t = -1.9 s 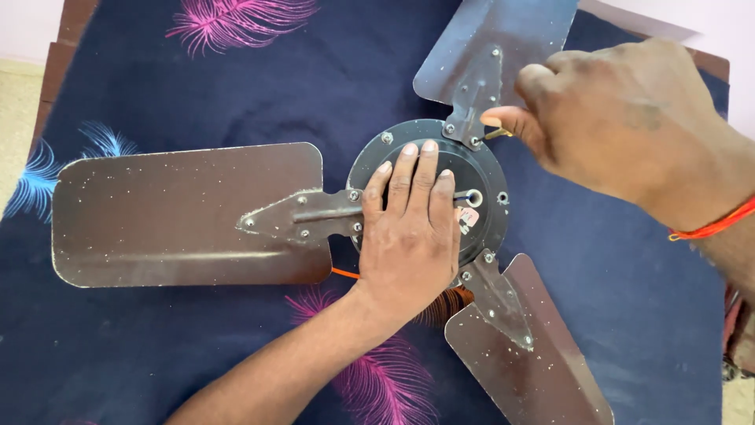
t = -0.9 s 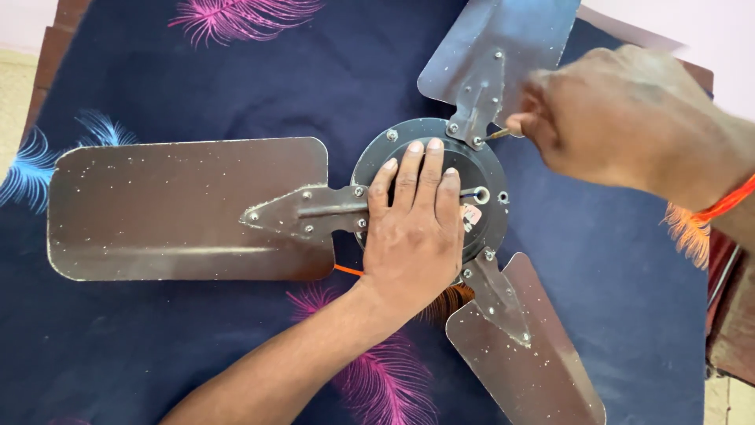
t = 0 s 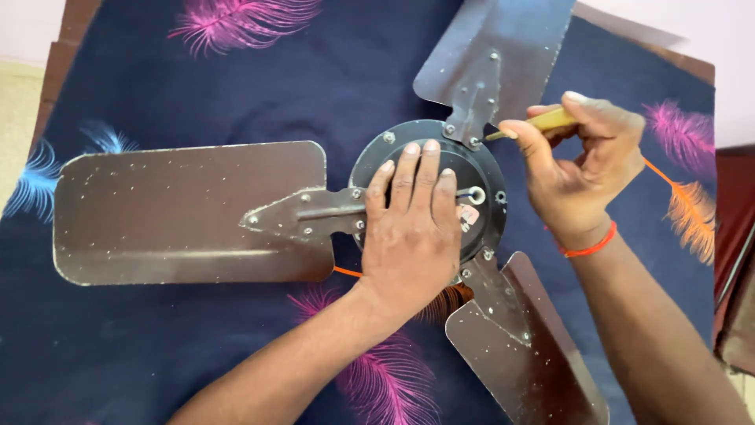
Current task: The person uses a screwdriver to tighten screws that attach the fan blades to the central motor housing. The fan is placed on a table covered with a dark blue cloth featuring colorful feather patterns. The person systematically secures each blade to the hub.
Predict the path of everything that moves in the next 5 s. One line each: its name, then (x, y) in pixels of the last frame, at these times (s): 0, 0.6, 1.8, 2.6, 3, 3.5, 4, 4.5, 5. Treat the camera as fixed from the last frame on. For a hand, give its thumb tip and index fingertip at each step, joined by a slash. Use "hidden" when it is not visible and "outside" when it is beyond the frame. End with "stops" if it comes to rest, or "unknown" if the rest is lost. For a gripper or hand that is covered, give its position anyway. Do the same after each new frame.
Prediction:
yellow-handled screwdriver: (545, 122) (533, 108) (536, 115) (549, 110) (548, 107) (537, 114) (541, 113) (539, 106) (541, 103)
three-blade ceiling fan: (428, 199) (430, 201) (434, 210) (437, 214) (438, 208) (437, 213) stops
right hand: (510, 116)/(577, 83) (518, 114)/(566, 94) (525, 117)/(564, 97) (539, 115)/(588, 78) (528, 116)/(579, 83) (525, 123)/(565, 90) (522, 114)/(570, 87) (523, 104)/(563, 80) (517, 105)/(574, 78)

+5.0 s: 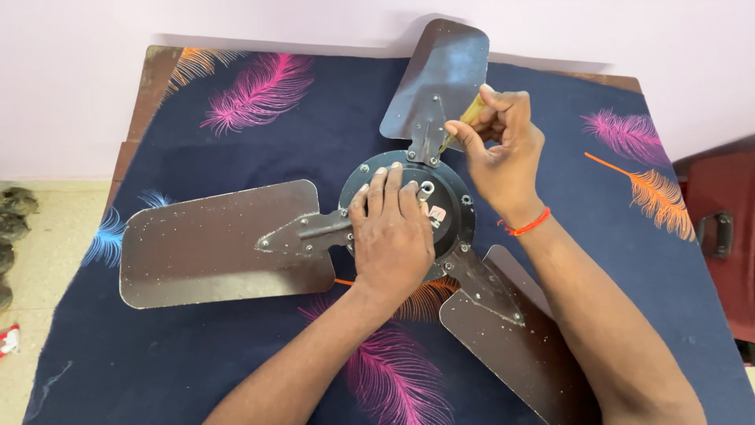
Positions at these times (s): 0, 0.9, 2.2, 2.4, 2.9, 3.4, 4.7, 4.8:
yellow-handled screwdriver: (466, 117) (455, 114) (467, 110) (467, 111) (466, 113) (468, 112) (478, 103) (481, 105)
right hand: (452, 123)/(481, 95) (442, 125)/(455, 84) (459, 124)/(472, 73) (461, 122)/(475, 75) (458, 124)/(474, 75) (459, 123)/(477, 73) (462, 108)/(490, 65) (465, 108)/(495, 65)

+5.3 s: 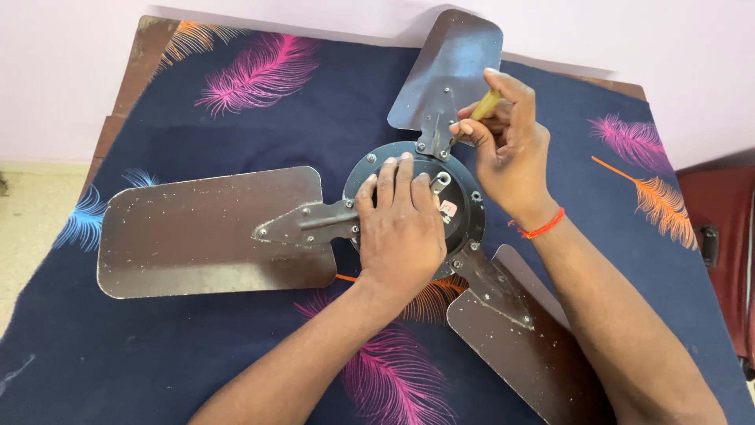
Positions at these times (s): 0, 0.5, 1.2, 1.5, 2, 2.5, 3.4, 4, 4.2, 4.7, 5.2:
yellow-handled screwdriver: (479, 112) (472, 113) (474, 112) (474, 114) (487, 108) (470, 107) (477, 90) (473, 90) (462, 106) (448, 125) (455, 122)
three-blade ceiling fan: (414, 211) (413, 212) (414, 210) (414, 213) (414, 213) (415, 209) (422, 209) (424, 205) stops
left hand: (436, 203)/(420, 174) (434, 203)/(421, 174) (436, 204)/(420, 174) (436, 202)/(420, 175) (435, 202)/(421, 174) (435, 198)/(421, 171) (456, 217)/(420, 163) (467, 210)/(420, 160) (470, 210)/(421, 163) (470, 212)/(422, 165) (474, 215)/(426, 166)
right hand: (465, 118)/(489, 72) (459, 120)/(477, 75) (458, 116)/(480, 75) (459, 116)/(481, 80) (471, 113)/(505, 67) (464, 110)/(480, 80) (473, 90)/(498, 60) (464, 95)/(494, 71) (475, 98)/(475, 85) (450, 117)/(457, 88) (451, 112)/(465, 94)

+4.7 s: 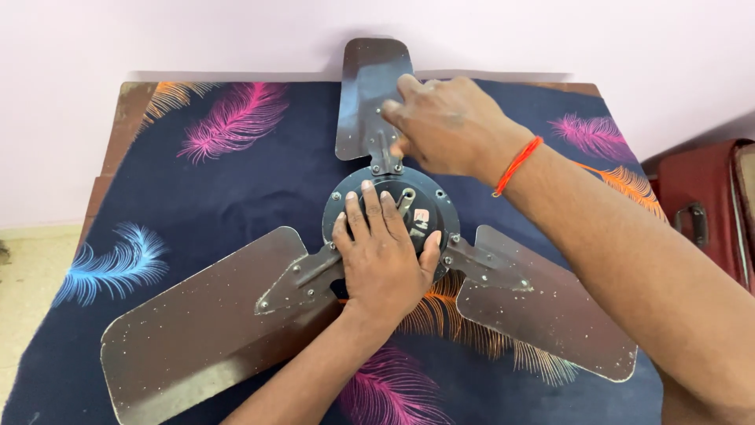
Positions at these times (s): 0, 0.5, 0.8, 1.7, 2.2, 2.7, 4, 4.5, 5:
yellow-handled screwdriver: (401, 153) (408, 150) (413, 146) (412, 160) (407, 164) (407, 160) (408, 169) stops
three-blade ceiling fan: (392, 231) (393, 233) (388, 236) (378, 242) stops
left hand: (434, 233)/(380, 195) (437, 237)/(384, 196) (428, 243)/(382, 197) (414, 246)/(372, 192) stops
right hand: (401, 146)/(404, 118) (402, 141)/(413, 122) (426, 140)/(419, 125) (422, 154)/(426, 148) (416, 157)/(403, 145) (420, 152)/(411, 140) (428, 167)/(410, 157) stops

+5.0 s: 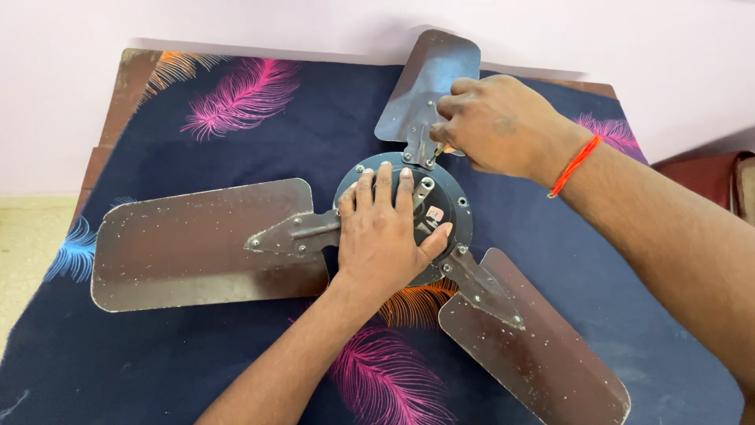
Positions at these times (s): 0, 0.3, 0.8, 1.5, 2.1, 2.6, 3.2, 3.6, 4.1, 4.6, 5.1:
yellow-handled screwdriver: (440, 149) (439, 155) (440, 150) (502, 217) (493, 236) (489, 231) (480, 236) (474, 239) (485, 237) (478, 237) (487, 242)
three-blade ceiling fan: (403, 220) (402, 220) (401, 217) (402, 211) (406, 212) (402, 209) (398, 202) stops
right hand: (463, 148)/(441, 135) (466, 158)/(445, 142) (457, 144)/(456, 140) (530, 221)/(512, 207) (536, 254)/(503, 230) (532, 239)/(510, 220) (525, 246)/(515, 234) (532, 259)/(505, 230) (511, 247)/(512, 231) (515, 220)/(524, 218) (529, 247)/(509, 238)

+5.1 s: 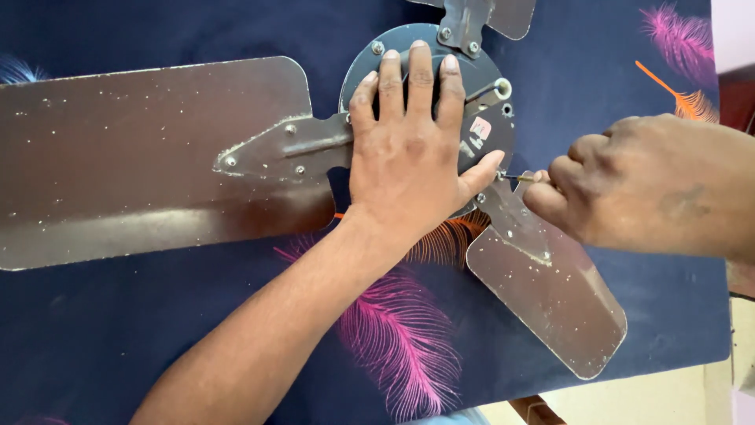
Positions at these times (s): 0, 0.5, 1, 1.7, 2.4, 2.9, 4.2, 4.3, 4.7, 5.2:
yellow-handled screwdriver: (528, 178) (528, 177) (554, 175) (518, 181) (584, 168) (586, 153) (602, 145) (532, 163) (521, 164) (583, 136)
left hand: (491, 156)/(447, 58) (492, 155)/(448, 57) (489, 158)/(446, 59) (490, 158)/(446, 62) (498, 151)/(438, 61) (493, 147)/(432, 63) stops
right hand: (582, 192)/(560, 177) (553, 199)/(573, 182) (548, 184)/(558, 170) (571, 188)/(581, 178) (590, 166)/(638, 150) (589, 140)/(625, 120) (664, 140)/(623, 145) (664, 139)/(612, 158) (658, 131)/(597, 184) (639, 129)/(605, 158)

